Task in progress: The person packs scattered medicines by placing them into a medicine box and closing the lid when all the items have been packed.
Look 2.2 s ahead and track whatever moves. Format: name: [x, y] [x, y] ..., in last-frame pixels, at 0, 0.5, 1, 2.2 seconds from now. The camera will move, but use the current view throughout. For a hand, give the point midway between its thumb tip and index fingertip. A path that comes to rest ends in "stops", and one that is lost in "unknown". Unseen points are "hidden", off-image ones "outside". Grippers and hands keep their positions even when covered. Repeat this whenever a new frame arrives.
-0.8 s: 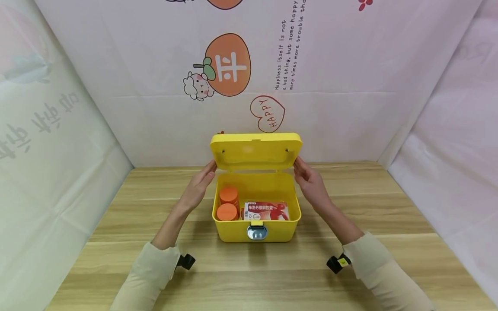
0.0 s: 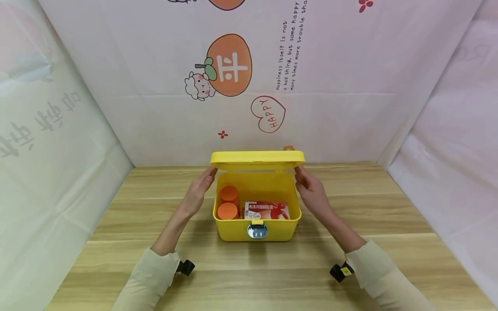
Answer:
yellow medicine box lid: [258, 160] [258, 166] [258, 176] hidden

